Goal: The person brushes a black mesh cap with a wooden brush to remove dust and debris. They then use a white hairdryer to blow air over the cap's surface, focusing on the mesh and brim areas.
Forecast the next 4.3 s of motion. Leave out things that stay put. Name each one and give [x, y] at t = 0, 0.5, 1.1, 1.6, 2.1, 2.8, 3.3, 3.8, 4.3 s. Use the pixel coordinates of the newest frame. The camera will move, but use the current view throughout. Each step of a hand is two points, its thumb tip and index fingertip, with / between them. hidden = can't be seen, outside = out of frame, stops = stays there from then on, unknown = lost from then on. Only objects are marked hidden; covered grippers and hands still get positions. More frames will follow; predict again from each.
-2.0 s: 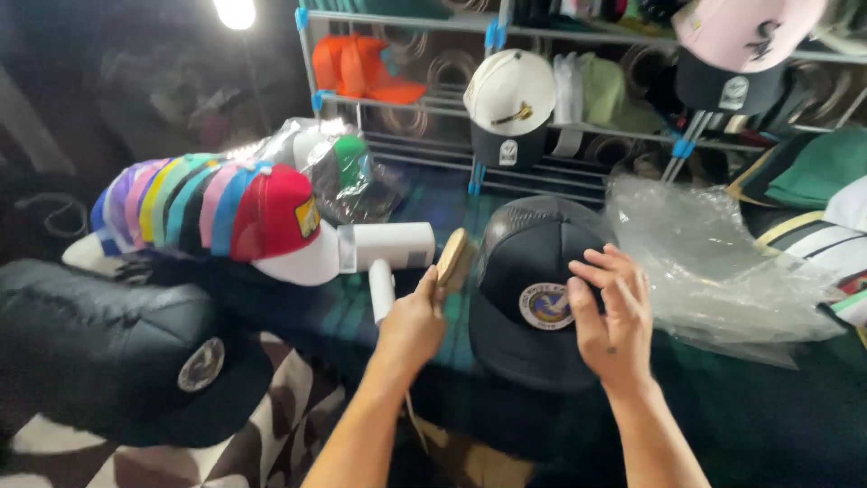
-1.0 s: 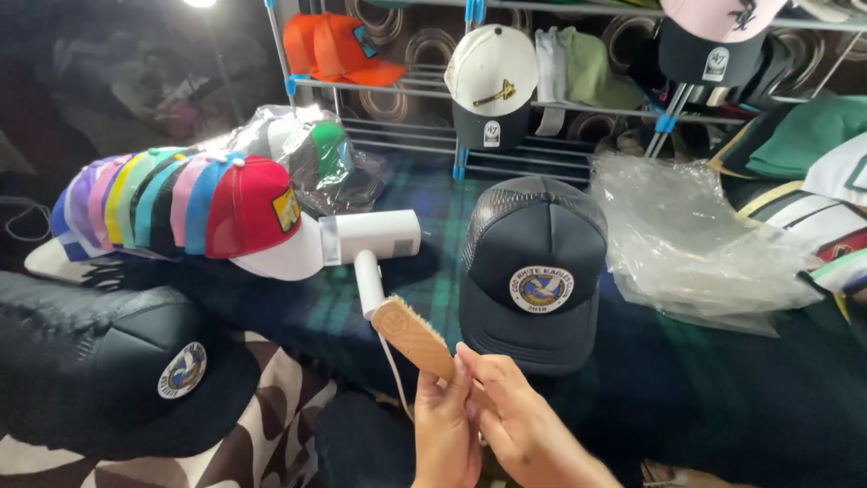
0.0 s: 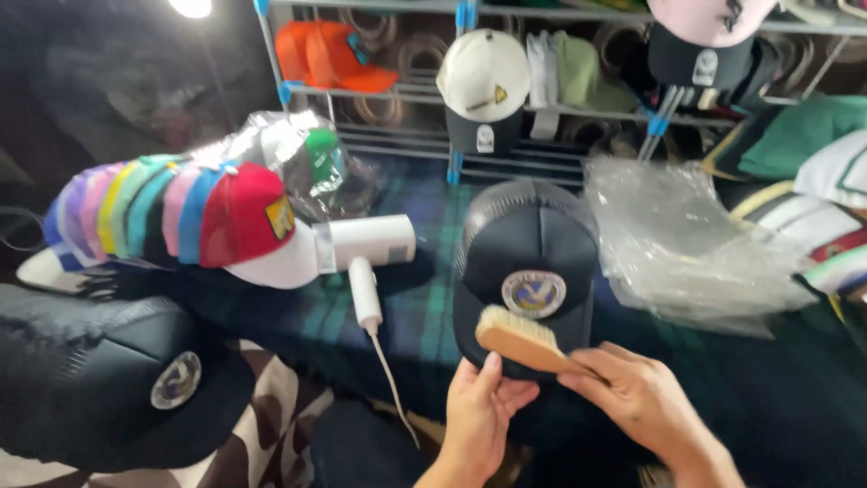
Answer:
black mesh cap with round eagle patch: [526, 274] [532, 279] [530, 278] [527, 274] [531, 263] [525, 164] [520, 156] [520, 152] [522, 187]
wooden brush: [539, 352] [539, 287] [676, 346] [673, 335] [689, 342] hidden hidden hidden hidden
left hand: [495, 351]/[501, 343] [494, 351]/[503, 340] [494, 350]/[502, 346] [492, 356]/[483, 367] [467, 251]/[451, 244] [476, 157]/[468, 165] [477, 150]/[465, 152] [479, 156]/[469, 152] [471, 196]/[459, 187]
right hand: [575, 373]/[575, 362] [576, 312]/[573, 307] [696, 375]/[693, 351] [692, 363]/[685, 334] [605, 247]/[571, 252] [578, 145]/[558, 157] [558, 148]/[563, 161] [566, 153]/[565, 158] [585, 216]/[579, 208]

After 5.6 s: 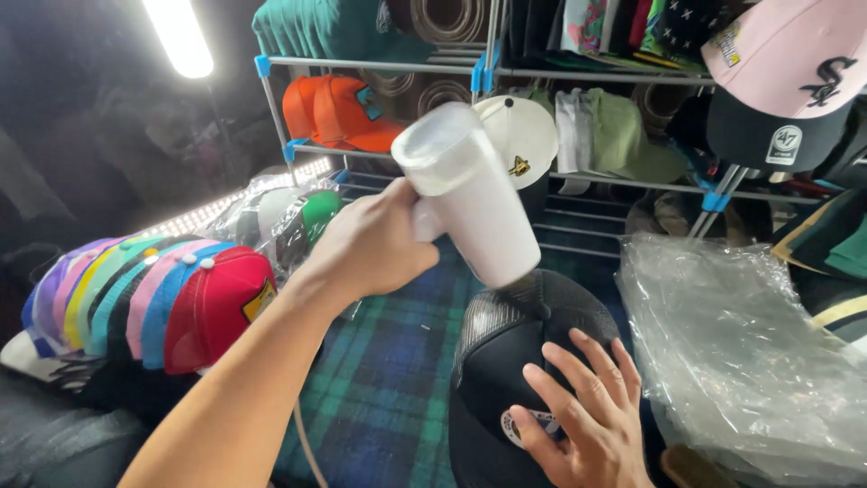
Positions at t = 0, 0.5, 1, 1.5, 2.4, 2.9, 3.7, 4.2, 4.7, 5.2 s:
black mesh cap with round eagle patch: [531, 380] [527, 367] [534, 366] [532, 361] [534, 361] [529, 374] [524, 371] [529, 368] stops
white hair dryer: [467, 197] [593, 224] [561, 225] [588, 224] [587, 217] [476, 247] [398, 341] [409, 322] [475, 236] [622, 226]
left hand: [421, 252]/[424, 207] [519, 212]/[546, 202] [498, 214]/[508, 210] [526, 216]/[533, 207] [523, 206]/[528, 205] [411, 276]/[417, 247] [393, 369]/[386, 370] [402, 356]/[397, 356] [415, 265]/[422, 240] [554, 216]/[556, 210]
right hand: [516, 408]/[527, 371] [504, 389]/[516, 351] [488, 444]/[504, 373] [509, 414]/[507, 375] [511, 442]/[518, 375] [575, 399]/[554, 363] [579, 408]/[560, 373] [580, 409]/[559, 369] [567, 411]/[558, 376] [566, 408]/[553, 371]

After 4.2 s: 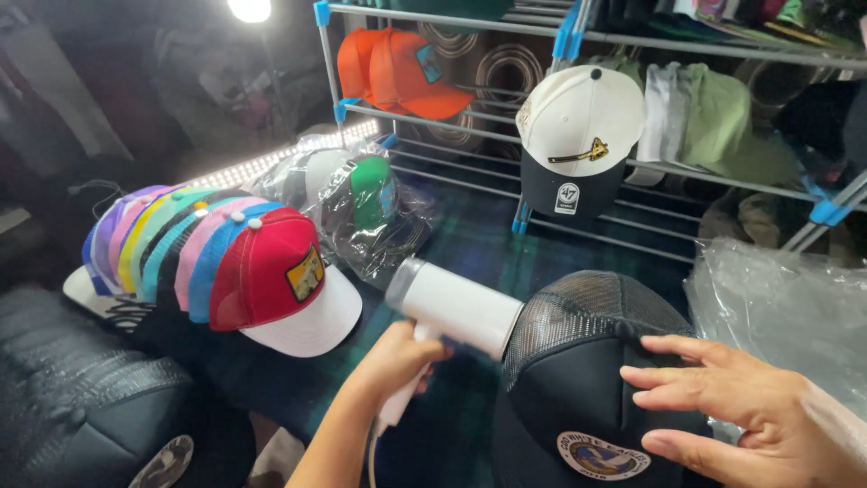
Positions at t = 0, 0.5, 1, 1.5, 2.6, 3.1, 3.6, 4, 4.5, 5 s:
black mesh cap with round eagle patch: [596, 390] [597, 384] [600, 387] [603, 386] [598, 385] [601, 392] [608, 405] [614, 417] [615, 407] [620, 389]
white hair dryer: [454, 310] [550, 228] [733, 237] [472, 267] [442, 321] [438, 334] [649, 303] outside [643, 210] [611, 202]
left hand: [447, 349]/[441, 347] [481, 261]/[488, 231] [650, 220]/[651, 212] [446, 306]/[443, 299] [433, 355]/[422, 349] [427, 374]/[418, 371] [797, 454]/[752, 387] [719, 481]/[711, 434] [674, 451]/[683, 431] [684, 440]/[667, 391]
right hand: [655, 447]/[634, 398] [637, 446]/[628, 403] [636, 442]/[624, 397] [640, 443]/[623, 399] [648, 449]/[630, 401] [642, 441]/[624, 405] outside/[711, 370] outside [701, 247]/[700, 177] [668, 215]/[665, 189]

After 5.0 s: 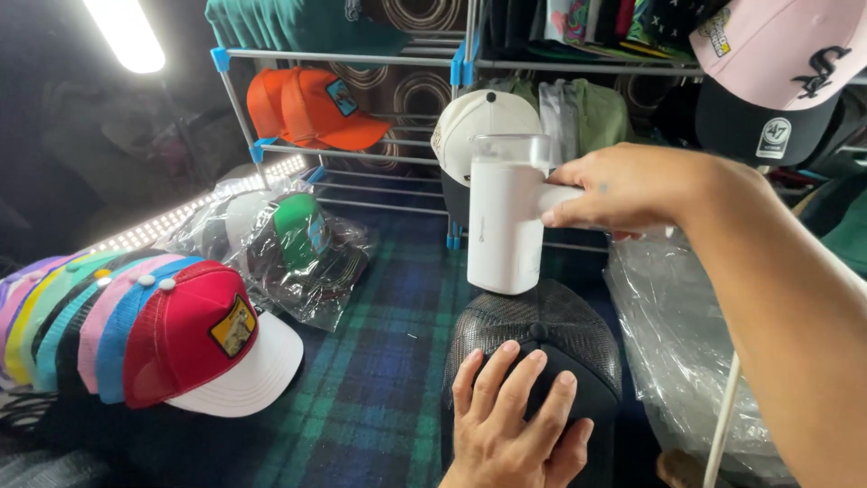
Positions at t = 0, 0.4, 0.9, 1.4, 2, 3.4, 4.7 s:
white hair dryer: [508, 214] [621, 279] [660, 267] [638, 252] [629, 257] [741, 376] [591, 252]
left hand: [588, 422]/[570, 380] [588, 423]/[570, 379] [544, 280]/[554, 285] [532, 273]/[546, 282] [533, 270]/[538, 274] [536, 272]/[550, 285] [468, 254]/[455, 216]
right hand: [553, 220]/[553, 196] [666, 297]/[663, 311] [710, 334]/[713, 284] [694, 323]/[688, 256] [682, 332]/[681, 260] [746, 460]/[790, 429] [636, 270]/[624, 269]

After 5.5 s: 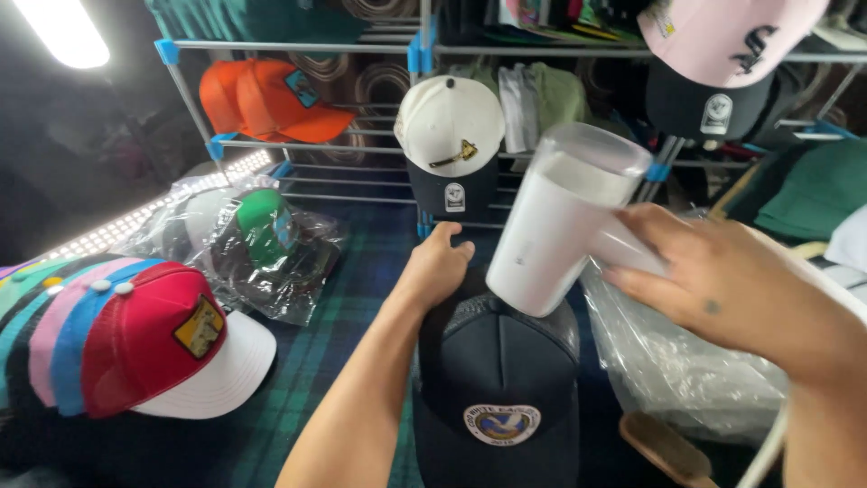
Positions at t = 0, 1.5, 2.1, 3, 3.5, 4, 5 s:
white hair dryer: [565, 221] [687, 386] [740, 301] [503, 211] [553, 217] [610, 230] [362, 268]
left hand: [467, 244]/[457, 230] [471, 248]/[466, 238] [447, 246]/[451, 254] [455, 240]/[466, 229] [484, 234]/[486, 226] [549, 232]/[541, 224] [339, 324]/[341, 315]
right hand: [618, 280]/[612, 220] [694, 447]/[713, 428] [721, 413]/[767, 363] [468, 416]/[467, 402] [476, 405]/[466, 397] [477, 402]/[467, 397] [510, 396]/[517, 336]

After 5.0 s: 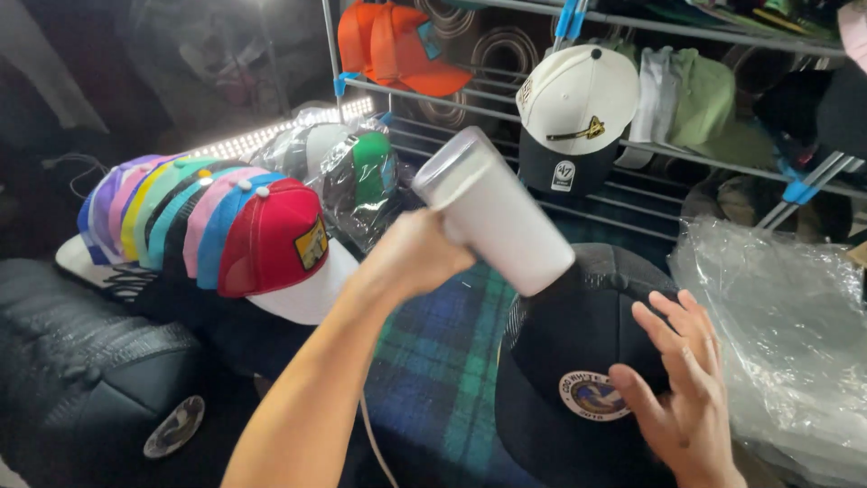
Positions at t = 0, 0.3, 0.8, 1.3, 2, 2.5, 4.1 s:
black mesh cap with round eagle patch: [589, 359] [589, 358] [586, 359] [594, 345] [598, 332] [595, 342] [623, 361]
white hair dryer: [493, 214] [449, 289] [463, 254] [563, 183] [572, 181] [446, 279] [824, 274]
left hand: [465, 261]/[460, 256] [445, 329]/[438, 325] [454, 298]/[446, 297] [514, 213]/[513, 206] [533, 205]/[519, 209] [435, 318]/[434, 311] [757, 445]/[749, 370]
right hand: [616, 369]/[635, 314] [618, 368]/[637, 312] [614, 370]/[633, 314] [617, 367]/[634, 309] [615, 371]/[638, 314] [618, 369]/[638, 314] [810, 415]/[851, 352]

